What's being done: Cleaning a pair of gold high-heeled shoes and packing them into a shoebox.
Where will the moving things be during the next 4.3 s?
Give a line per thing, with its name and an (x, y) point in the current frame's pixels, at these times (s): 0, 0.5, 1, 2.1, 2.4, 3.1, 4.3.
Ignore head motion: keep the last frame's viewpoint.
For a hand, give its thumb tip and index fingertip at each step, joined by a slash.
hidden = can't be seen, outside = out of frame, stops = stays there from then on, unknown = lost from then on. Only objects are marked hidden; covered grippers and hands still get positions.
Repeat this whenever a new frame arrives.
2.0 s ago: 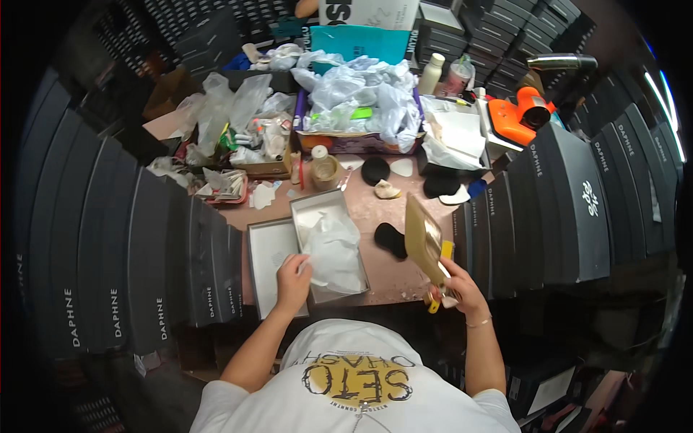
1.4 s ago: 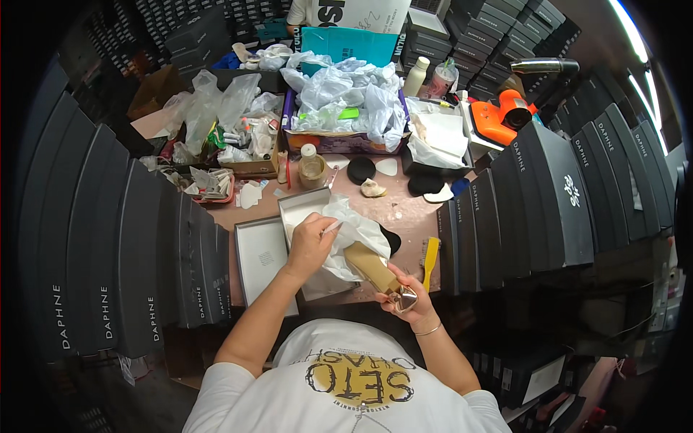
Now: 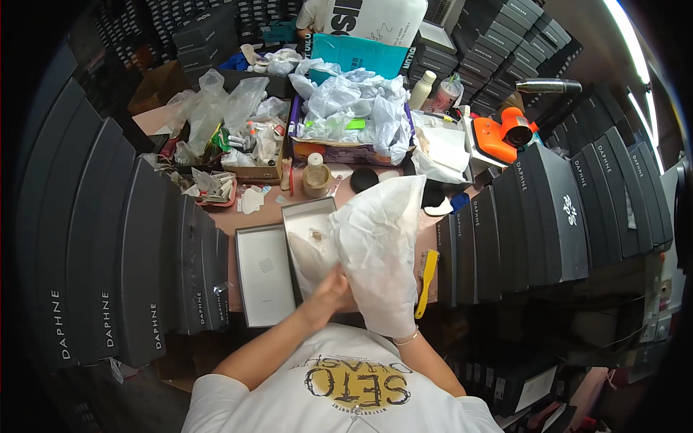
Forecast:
white shoe dust bag: (379, 249) (357, 248) (345, 284) (319, 256) (332, 249) hidden hidden
grey shoebox base: (315, 247) (315, 247) (315, 247) (315, 247) (315, 247) (311, 265) (575, 252)
grey shoebox lid: (265, 275) (265, 275) (265, 275) (266, 273) (296, 265) (310, 253) (588, 201)
left hand: (350, 281)/(349, 266) (336, 276)/(341, 265) (325, 267)/(325, 238) (297, 306)/(293, 298) (291, 319)/(297, 309) (288, 276)/(297, 275) (275, 351)/(278, 329)
right hand: (365, 287)/(373, 261) (336, 282)/(338, 260) (362, 281)/(347, 267) (337, 272)/(333, 249) (351, 280)/(361, 251) (326, 279)/(342, 251) unknown

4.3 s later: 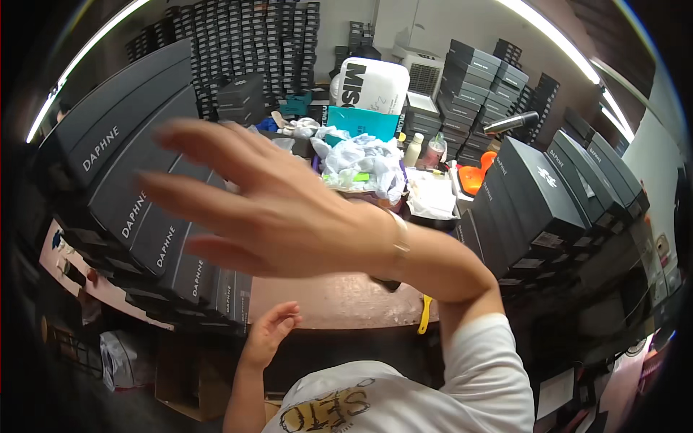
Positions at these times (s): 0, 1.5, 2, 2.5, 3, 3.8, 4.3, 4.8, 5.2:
grey shoebox base: (531, 219) (531, 219) (531, 219) (531, 219) (531, 219) (506, 217) (487, 176) (485, 141) (472, 138)
grey shoebox lid: (541, 184) (541, 184) (541, 184) (541, 184) (541, 183) (489, 183) (452, 191) (452, 149) (450, 149)
blue cloth: (445, 231) (445, 231) (440, 236) (448, 165) (515, 233) (417, 248) (429, 298) (547, 227) (515, 213)
yellow-handled brush: (426, 311) (402, 296) (402, 289) stops
left hand: (290, 321)/(293, 305) (424, 251)/(424, 249) (436, 246)/(442, 239) (444, 162)/(447, 159) (514, 235)/(514, 230) (429, 173)/(444, 193) (409, 243)/(429, 231) (419, 200)/(436, 189) (418, 194)/(432, 185)
right hand: (189, 236)/(147, 187) (410, 322)/(416, 308) (403, 365)/(410, 362) (557, 290)/(563, 285) (568, 214)/(565, 211) (494, 255)/(521, 227) (449, 280)/(452, 266) (553, 217)/(554, 204) (517, 212)/(518, 201)

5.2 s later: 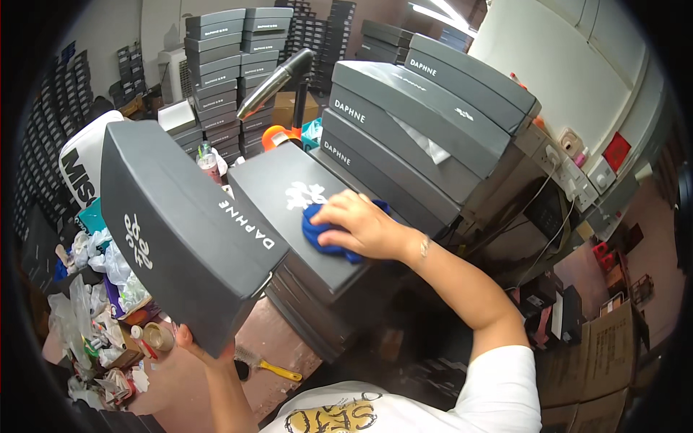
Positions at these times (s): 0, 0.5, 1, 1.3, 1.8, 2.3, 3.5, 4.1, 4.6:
grey shoebox base: (195, 184) (267, 169) (249, 207) (211, 270) (173, 353) (158, 403) stops
grey shoebox lid: (168, 238) (200, 130) (183, 170) (151, 335) (187, 425) (149, 398) stops
grey Daphne shoebox with white logo: (303, 211) (303, 211) (303, 211) (303, 211) (303, 211) (315, 251) outside outside outside
blue cloth: (330, 231) (352, 266) (428, 280) (364, 398) (283, 374) stops
small yellowish rubber eraser: (141, 344) (141, 344) (141, 344) (141, 344) (141, 344) (141, 344) (141, 344) (151, 368) (194, 412)
left hand: (177, 327)/(188, 290) (210, 192)/(225, 170) (184, 248)/(197, 223) (175, 408)/(169, 381) outside (289, 286)/(272, 267) outside outside (200, 417)/(191, 407)
right hand: (327, 248)/(322, 226) (349, 287)/(349, 264) (427, 290)/(425, 260) (357, 420)/(335, 391) (291, 380)/(285, 365) (406, 284)/(401, 266) (169, 367)/(161, 357) (158, 363)/(159, 363) (198, 404)/(193, 397)

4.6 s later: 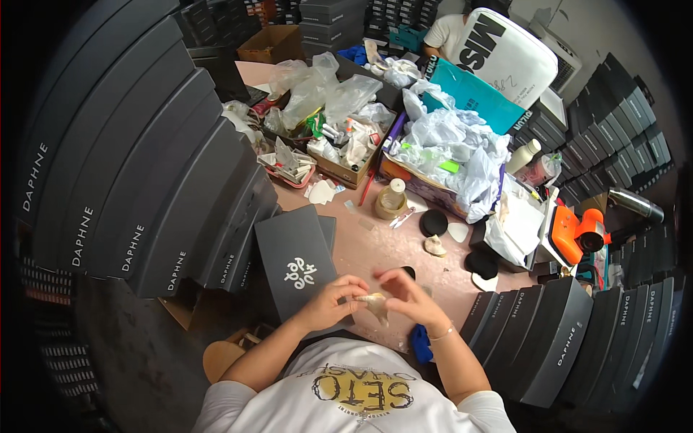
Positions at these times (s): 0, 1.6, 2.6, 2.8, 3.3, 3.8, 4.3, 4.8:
grey shoebox base: (327, 233) hidden hidden hidden hidden hidden hidden (498, 322)
grey shoebox lid: (328, 225) (328, 225) hidden hidden hidden hidden hidden (521, 301)
grey Daphne shoebox with white logo: (297, 265) (307, 270) (310, 271) (311, 269) (312, 267) (311, 271) (292, 265) (415, 335)
small yellowish rubber eraser: (371, 300) hidden (341, 310) (323, 326) (318, 326) (389, 238) stops
left hand: (363, 303)/(369, 290) (289, 292)/(272, 275) (294, 290)/(282, 277) (293, 289)/(283, 277) (292, 286)/(283, 272) (291, 287)/(282, 275) (260, 269)/(279, 270) (340, 308)/(375, 287)
right hand: (383, 300)/(382, 287) (406, 190)/(408, 183) (336, 324)/(333, 323) (331, 331)/(330, 330) (327, 326)/(331, 325) (368, 259)/(382, 244) (313, 293)/(327, 276) (423, 421)/(478, 369)

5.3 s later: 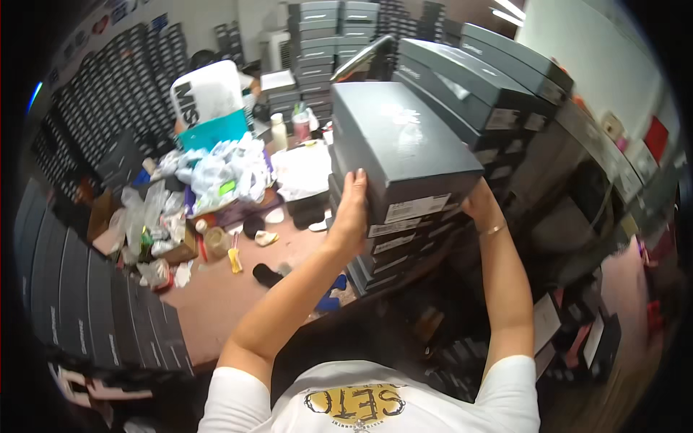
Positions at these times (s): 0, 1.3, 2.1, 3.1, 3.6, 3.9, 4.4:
blue cloth: (331, 294) (331, 294) (331, 294) (331, 294) (315, 263) (326, 263) (326, 263)
yellow-handled brush: (293, 280) (293, 280) (293, 280) (293, 280) (293, 280) (304, 284) (311, 286)
left hand: (352, 173)/(358, 173) (212, 373)/(213, 365) (70, 325)/(71, 278) (195, 337)/(180, 333) (208, 304)/(198, 291) (289, 276)/(288, 262) (322, 204)/(311, 142)

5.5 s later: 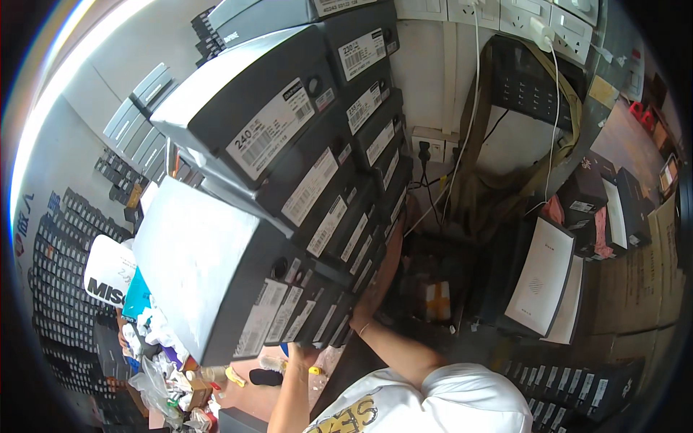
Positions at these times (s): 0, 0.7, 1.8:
left hand: (295, 323)/(313, 316) (221, 364)/(157, 327) (236, 415)/(226, 414)
right hand: (366, 291)/(359, 288) (401, 324)/(399, 327) (331, 376)/(333, 380)

